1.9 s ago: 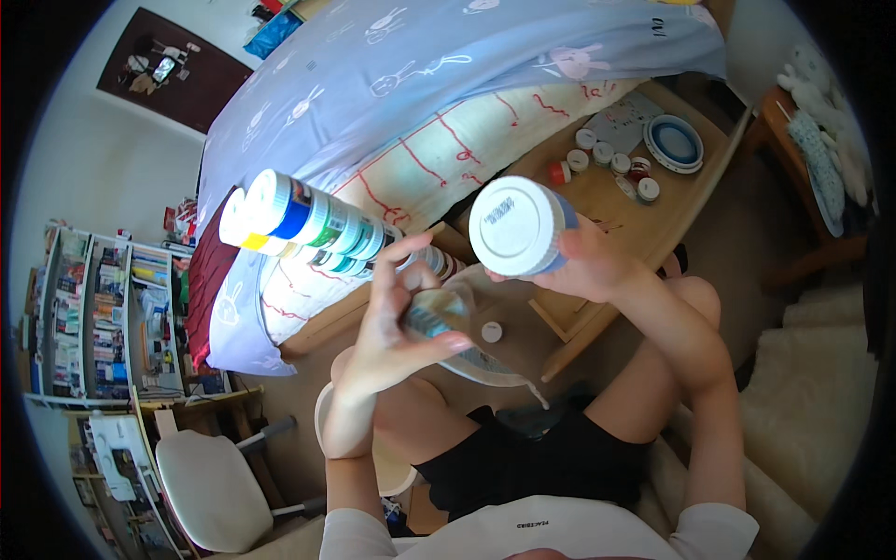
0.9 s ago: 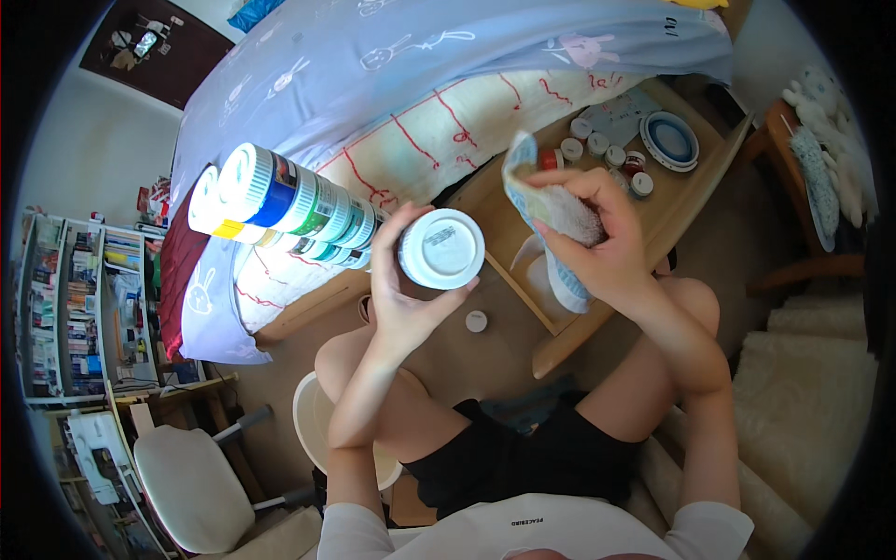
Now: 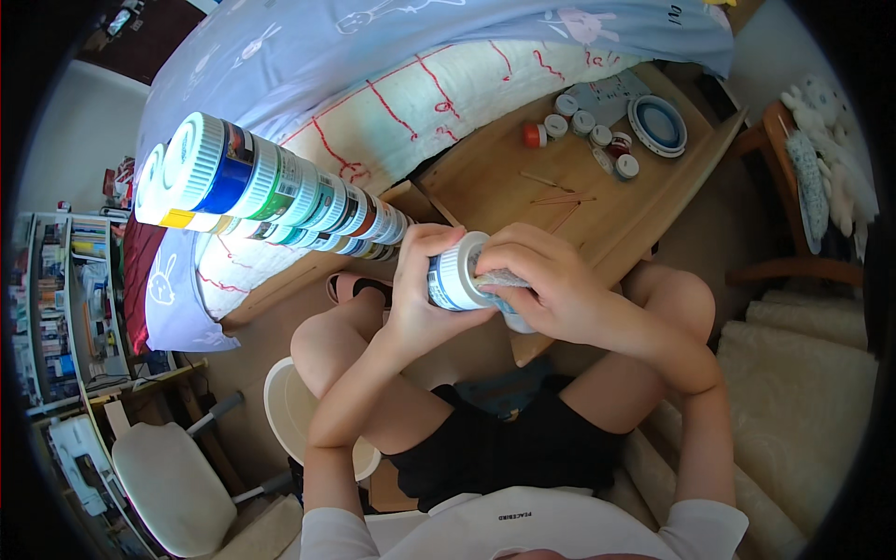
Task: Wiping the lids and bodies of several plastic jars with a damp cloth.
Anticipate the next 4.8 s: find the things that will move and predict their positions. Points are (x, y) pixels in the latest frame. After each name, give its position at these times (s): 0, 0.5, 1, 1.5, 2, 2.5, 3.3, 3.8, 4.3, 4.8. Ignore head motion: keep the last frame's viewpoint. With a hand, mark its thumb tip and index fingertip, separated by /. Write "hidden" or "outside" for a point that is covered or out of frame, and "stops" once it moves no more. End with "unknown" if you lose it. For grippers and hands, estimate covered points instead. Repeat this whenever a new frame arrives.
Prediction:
light blue paint jar with white lid: (459, 273) (467, 284) (438, 268) (441, 274) (406, 290) (416, 295) (459, 317) (464, 313) (436, 293) (441, 290)
white cloth with blue and yellow stripes: (505, 291) (516, 281) (497, 292) (490, 298) (520, 228) (524, 250) (518, 297) (525, 281) (532, 265) (507, 279)
left hand: (498, 301)/(461, 237) (496, 311)/(465, 249) (475, 287)/(433, 238) (478, 292)/(431, 245) (470, 335)/(374, 257) (474, 343)/(380, 261) (491, 363)/(478, 269) (497, 340)/(469, 270) (491, 326)/(401, 259) (481, 297)/(430, 272)
right hand: (493, 285)/(491, 267) (499, 274)/(500, 259) (485, 282)/(487, 264) (474, 279)/(473, 261) (546, 173)/(532, 158) (525, 209)/(517, 174) (493, 313)/(499, 298) (497, 296)/(514, 277) (513, 251)/(518, 238) (473, 285)/(487, 268)

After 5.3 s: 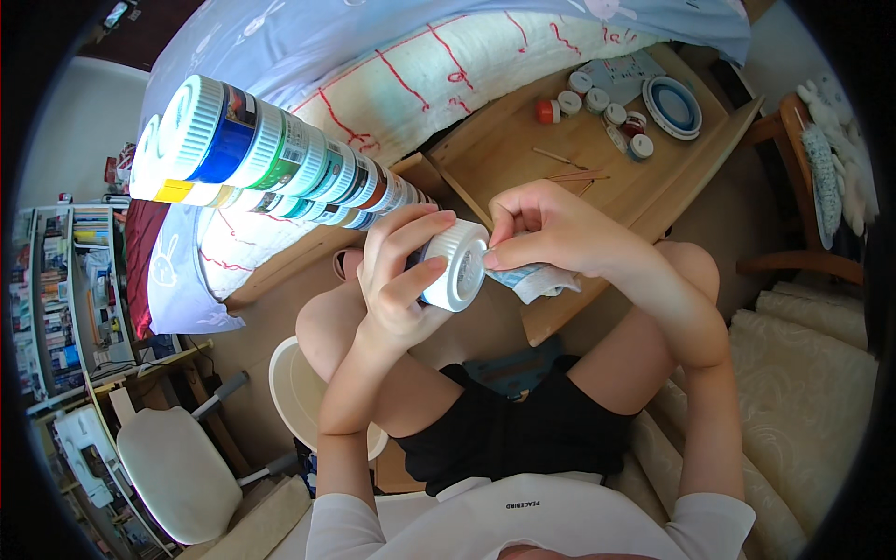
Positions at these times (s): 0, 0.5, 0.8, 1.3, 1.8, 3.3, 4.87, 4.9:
light blue paint jar with white lid: (449, 263) (427, 260) (444, 256) (439, 239) (442, 232) (125, 138) (123, 148) (123, 148)
white cloth with blue and yellow stripes: (535, 279) (528, 247) (521, 226) (509, 256) (510, 232) (632, 185) (767, 214) (769, 213)
left hand: (483, 264)/(440, 261) (493, 279)/(399, 228) (501, 282)/(423, 213) (499, 272)/(407, 206) (497, 262)/(415, 195) (126, 130)/(103, 134) (543, 212)/(544, 194) (545, 199)/(546, 177)
right hand: (489, 268)/(501, 256) (528, 247)/(524, 208) (504, 256)/(504, 219) (485, 261)/(494, 233) (487, 251)/(493, 224) (632, 121)/(652, 113) (836, 236)/(834, 226) (835, 235)/(832, 225)

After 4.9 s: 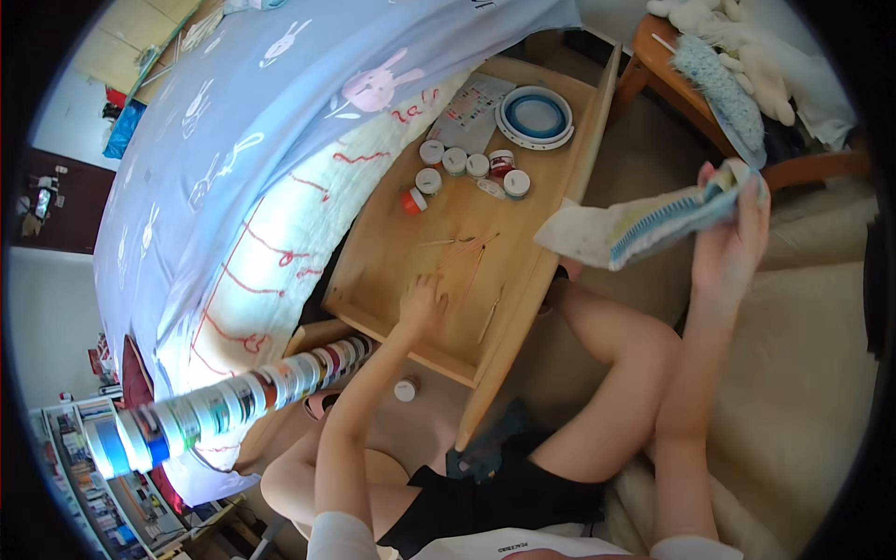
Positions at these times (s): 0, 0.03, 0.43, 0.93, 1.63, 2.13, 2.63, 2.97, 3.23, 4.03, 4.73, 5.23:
white cloth with blue and yellow stripes: (641, 224) (643, 221) (603, 209) (596, 199) (393, 385) (367, 467) (379, 494) (399, 492) (377, 489) (424, 483) (429, 478) (409, 535)
orange paint jar with white lid: (414, 202) (414, 202) (403, 201) (414, 236) (329, 516) hidden hidden hidden outside (424, 503) (440, 546) (444, 536)
left hand: (441, 306)/(436, 288) (439, 290)/(432, 269) (414, 216)/(397, 191) (425, 254)/(397, 224) (398, 446)/(296, 473) (369, 464)/(309, 400) (408, 485)/(308, 501) (404, 500)/(346, 503) (368, 504)/(314, 503) outside (412, 535)/(441, 506) outside/(357, 538)
right hand: (752, 189)/(746, 175) (750, 190)/(742, 176) (679, 168)/(675, 169) (653, 173)/(642, 187) (440, 335)/(448, 317) (416, 530)/(406, 521) (421, 483)/(410, 462) (477, 465)/(480, 451) (524, 457)/(529, 440) (478, 434)/(427, 424) (526, 490)/(447, 471) (511, 498)/(456, 452)

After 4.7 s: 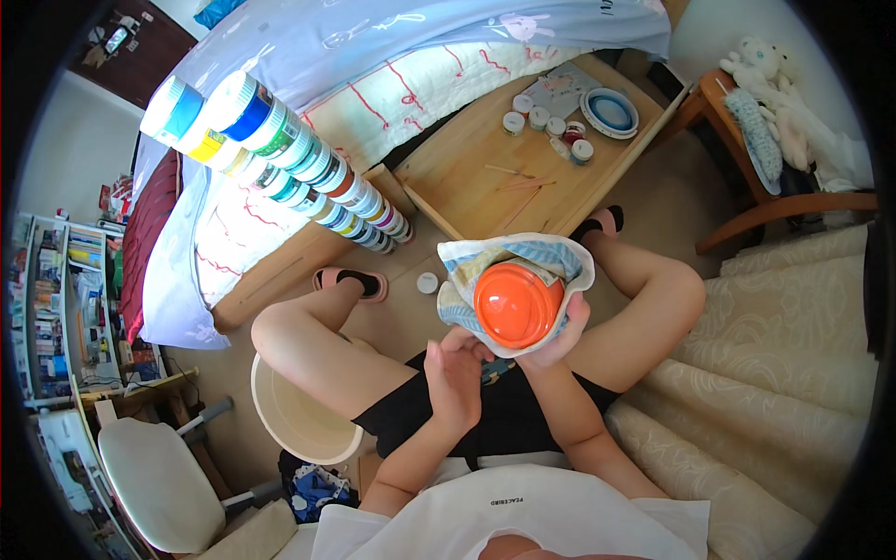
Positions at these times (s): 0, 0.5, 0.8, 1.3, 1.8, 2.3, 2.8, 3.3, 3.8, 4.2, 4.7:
white cloth with blue and yellow stripes: (504, 263) (456, 330) (464, 296) (472, 310) (472, 339) (473, 286) (456, 330) (466, 313) (456, 332) (448, 343) (444, 347)
orange paint jar with white lid: (518, 302) (522, 298) (506, 309) (504, 312) (492, 318) (489, 319) (502, 318) (497, 323) (480, 330) (473, 331) (486, 341)
left hand: (447, 347)/(485, 326) (392, 357)/(384, 331) (499, 365)/(471, 308) (510, 356)/(489, 332) (494, 368)/(476, 359) (487, 361)/(458, 354) (444, 371)/(434, 347) (474, 353)/(477, 331) (478, 370)/(452, 349) (464, 381)/(444, 358) (474, 385)/(427, 340)
right hand: (590, 294)/(527, 253) (578, 295)/(530, 252) (553, 302)/(509, 269) (538, 322)/(520, 280) (541, 306)/(505, 270) (544, 300)/(506, 268) (555, 301)/(517, 269) (541, 320)/(507, 280) (515, 332)/(493, 295) (510, 319)/(484, 288) (531, 334)/(496, 293)

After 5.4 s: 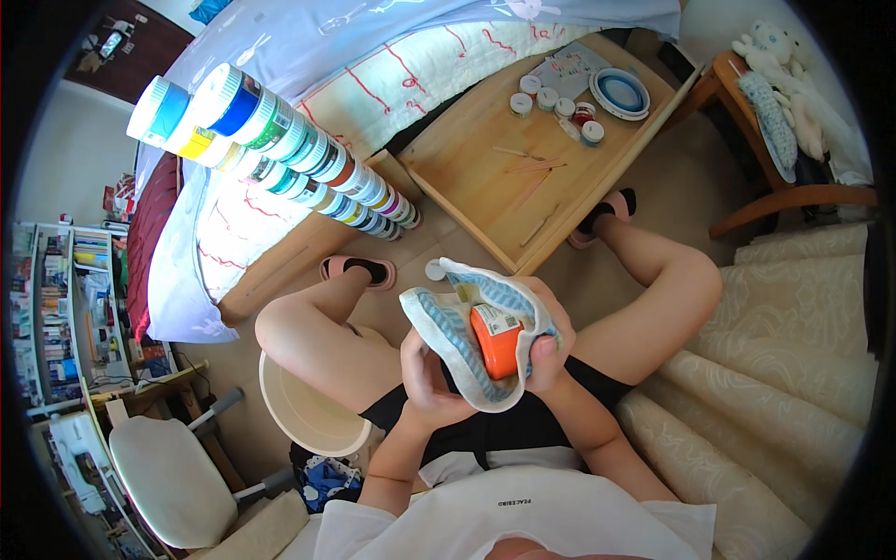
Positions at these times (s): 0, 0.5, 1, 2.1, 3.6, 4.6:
white cloth with blue and yellow stripes: (459, 336) (496, 322) (513, 294) (480, 277) (486, 327) (442, 315)
orange paint jar with white lid: (498, 340) (518, 342) (511, 335) (490, 312) (516, 281) (442, 350)
left hand: (511, 386)/(439, 319) (508, 377)/(491, 345) (504, 392)/(504, 395) (487, 337)/(434, 297) (500, 376)/(468, 342) (495, 385)/(470, 324)
right hand: (544, 340)/(506, 292) (557, 334)/(519, 287) (569, 309)/(516, 281) (544, 316)/(522, 274) (570, 270)/(518, 247) (468, 371)/(449, 336)

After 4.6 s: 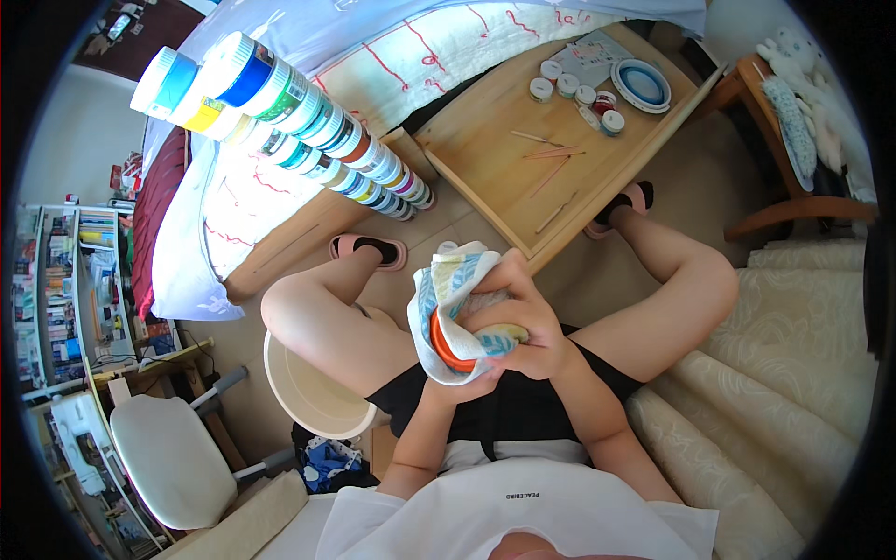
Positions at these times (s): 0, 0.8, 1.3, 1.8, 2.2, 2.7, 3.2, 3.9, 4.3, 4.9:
white cloth with blue and yellow stripes: (456, 301) (462, 297) (495, 305) (488, 289) (484, 318) (500, 297) (514, 292) (475, 307) (475, 329) (425, 335)
orange paint jar with white lid: (455, 337) (447, 330) (459, 324) (458, 333) (484, 347) (471, 321) (492, 318) (507, 348) (526, 352) (542, 334)
left hand: (507, 375)/(484, 311) (486, 353)/(449, 296) (501, 340)/(451, 301) (461, 346)/(456, 308) (472, 338)/(464, 313) (432, 302)/(472, 278) (447, 305)/(461, 270) (525, 401)/(450, 324) (520, 370)/(498, 329) (351, 391)/(384, 327)
right hand: (483, 362)/(464, 324) (465, 360)/(459, 302) (487, 345)/(500, 319) (555, 312)/(517, 289) (489, 351)/(496, 297) (496, 353)/(499, 311) (526, 342)/(535, 302) (603, 309)/(609, 297) (498, 409)/(525, 311) (600, 328)/(540, 274)

